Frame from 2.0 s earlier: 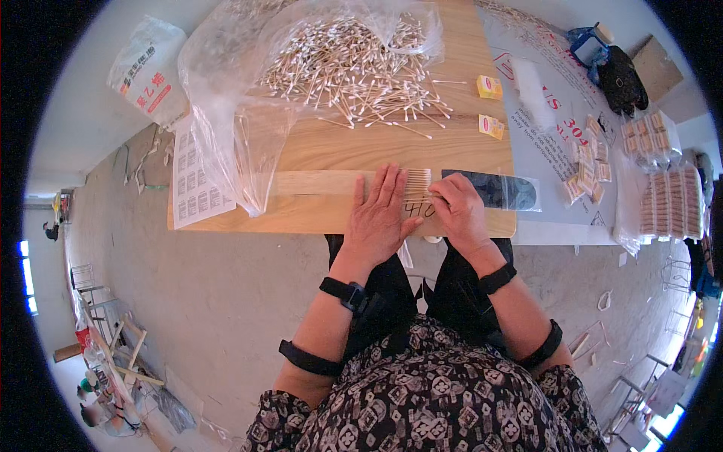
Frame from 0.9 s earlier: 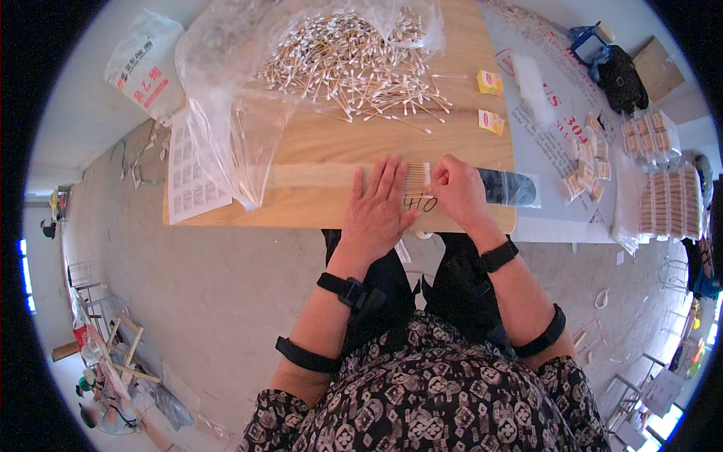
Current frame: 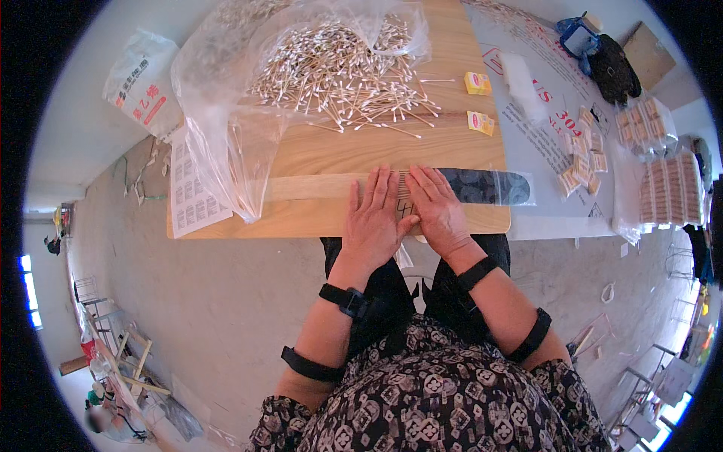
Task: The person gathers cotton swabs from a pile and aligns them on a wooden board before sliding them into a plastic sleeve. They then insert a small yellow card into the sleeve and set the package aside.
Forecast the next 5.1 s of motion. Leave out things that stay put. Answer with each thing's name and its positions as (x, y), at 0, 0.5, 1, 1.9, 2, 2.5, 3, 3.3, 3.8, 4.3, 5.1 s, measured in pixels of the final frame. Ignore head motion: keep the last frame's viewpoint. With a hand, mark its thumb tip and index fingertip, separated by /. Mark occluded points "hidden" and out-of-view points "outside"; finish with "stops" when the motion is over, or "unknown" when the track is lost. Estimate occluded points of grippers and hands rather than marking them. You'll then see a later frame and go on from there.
first row of cotton swabs: (402, 185) (404, 187) (452, 185) (479, 188) (478, 188) (492, 187) (492, 188) (496, 186) (495, 187) (501, 187) (495, 191)
clear plastic sleeve: (509, 188) (509, 188) (507, 189) (492, 188) (490, 188) (496, 188) (498, 191) stops
right hand: (410, 209)/(409, 176) (408, 221)/(412, 177) (502, 190)/(506, 188) (495, 181)/(500, 181) (493, 185)/(498, 186) (498, 182)/(504, 183) (505, 179)/(500, 181) (505, 178)/(499, 180) (505, 179)/(499, 179) (507, 179)/(504, 181) (514, 185)/(505, 186)

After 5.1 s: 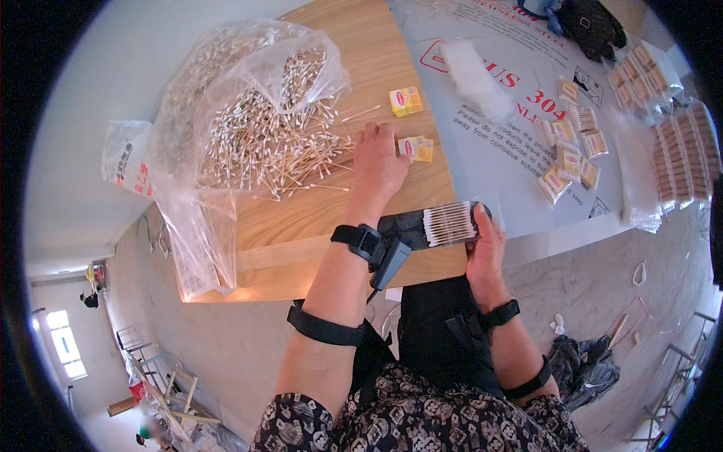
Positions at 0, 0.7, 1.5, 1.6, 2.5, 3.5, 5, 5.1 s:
small yellow card: hidden hidden (424, 166) (425, 166) (423, 182) (441, 218) stops
thin stack of yellow cards: (416, 148) (414, 150) (435, 161) stops
left hand: (408, 155)/(398, 141) (406, 156)/(398, 140) (426, 169)/(420, 153) (426, 170)/(420, 154) (412, 179)/(408, 174) (434, 212)/(425, 208) (442, 246)/(424, 204) (440, 247)/(423, 207)
right hand: (481, 205)/(472, 207) (502, 191)/(505, 187) (446, 172)/(450, 166) (446, 173)/(450, 166) (470, 166)/(483, 164) (466, 205)/(469, 208) (464, 195)/(465, 203) (464, 196)/(465, 203)

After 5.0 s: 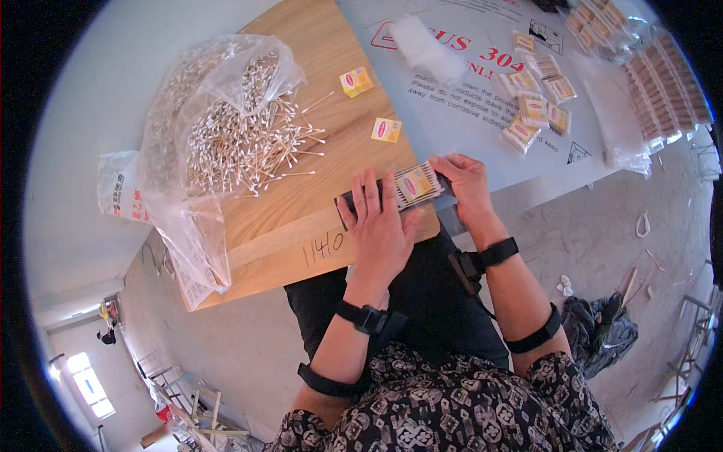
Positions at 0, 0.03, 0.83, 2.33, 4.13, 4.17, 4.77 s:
clear plastic sleeve: (426, 181) (426, 181) (427, 180) (426, 181) hidden hidden (447, 175)
left hand: (416, 212)/(391, 174) (415, 214)/(391, 176) (413, 217)/(384, 176) (420, 219)/(380, 180) (304, 202)/(287, 179) (301, 201)/(285, 178) (322, 208)/(320, 201)
right hand: (431, 159)/(433, 167) (431, 160)/(433, 167) (433, 163)/(433, 168) (447, 165)/(447, 178) (385, 181)/(383, 133) (385, 179)/(381, 132) (363, 166)/(364, 157)

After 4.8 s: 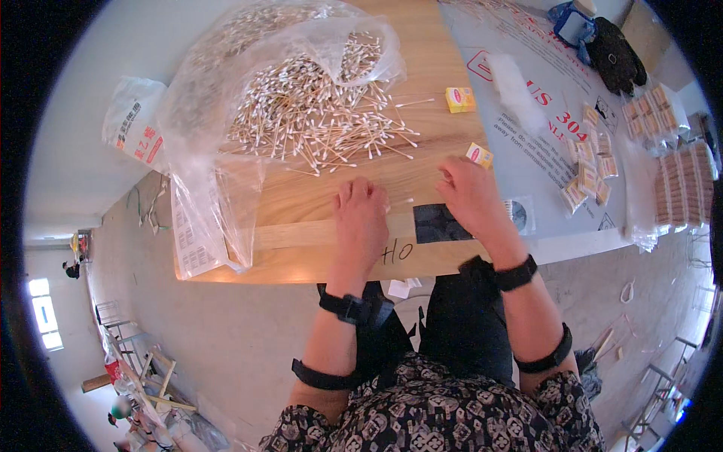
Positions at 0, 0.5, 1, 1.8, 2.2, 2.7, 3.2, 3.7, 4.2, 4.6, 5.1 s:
second row of cotton swabs: (396, 203) (388, 218) (389, 238) (387, 236) (392, 230) (387, 232) stops
left hand: (380, 209)/(381, 202) (342, 191)/(337, 183) (362, 208)/(364, 206) (359, 174)/(354, 172) (376, 221)/(376, 217) (319, 181)/(313, 178) (314, 164)/(310, 167) (351, 202)/(343, 194) stops
right hand: (443, 182)/(444, 174) (404, 213)/(406, 204) (404, 241)/(405, 227) (403, 240)/(406, 213) (404, 239)/(406, 211) (402, 242)/(405, 221) stops

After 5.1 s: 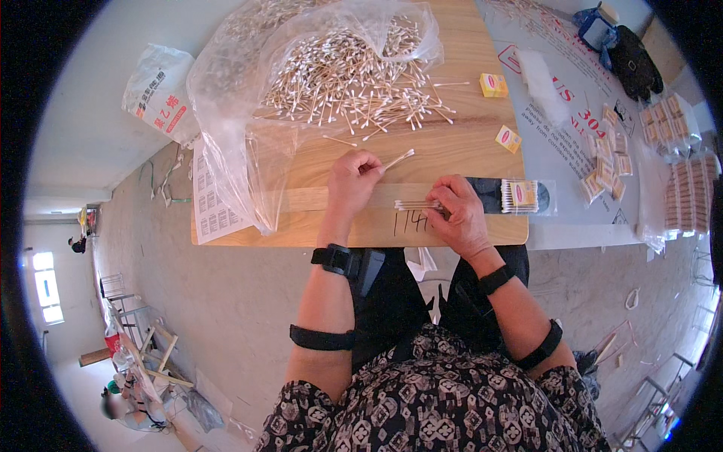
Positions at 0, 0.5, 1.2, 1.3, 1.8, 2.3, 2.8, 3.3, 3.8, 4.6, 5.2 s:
left hand: (380, 170)/(376, 167) (390, 192)/(390, 179) (386, 195)/(380, 173) (387, 198)/(381, 177) (368, 195)/(366, 180) (378, 169)/(369, 158) (387, 172)/(385, 167) (406, 193)/(407, 189) (378, 169)/(374, 163) (389, 164)/(386, 161) (361, 150)/(366, 144)
right hand: (431, 211)/(435, 199) (432, 213)/(436, 197) (445, 197)/(446, 182) (440, 209)/(439, 200) (433, 212)/(434, 202) (432, 214)/(434, 204) (432, 216)/(435, 203) (443, 209)/(441, 189) (438, 207)/(438, 189) stops

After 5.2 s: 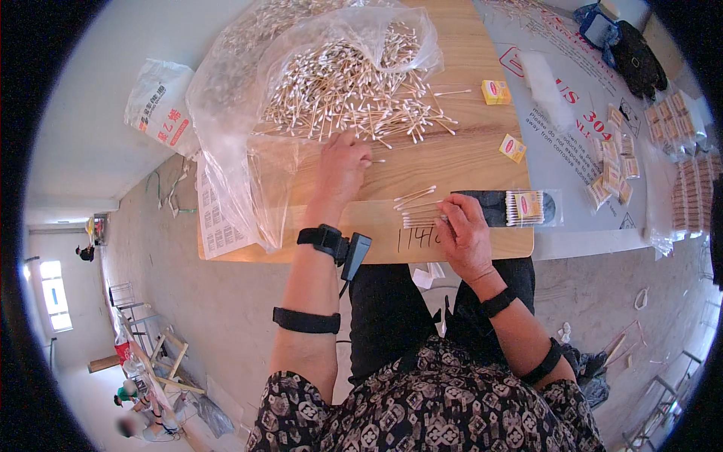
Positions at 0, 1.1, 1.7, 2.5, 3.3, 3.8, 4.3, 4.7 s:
left hand: (364, 163)/(368, 157) (439, 228)/(421, 185) (398, 194)/(383, 170) (408, 193)/(410, 190) (409, 206)/(394, 177) (440, 242)/(418, 195) stops
right hand: (441, 222)/(443, 206) (460, 209)/(459, 192) (460, 184)/(453, 167) (453, 202)/(455, 190) (455, 195)/(452, 176) (445, 225)/(441, 205) (445, 230)/(444, 208) (449, 227)/(450, 220)

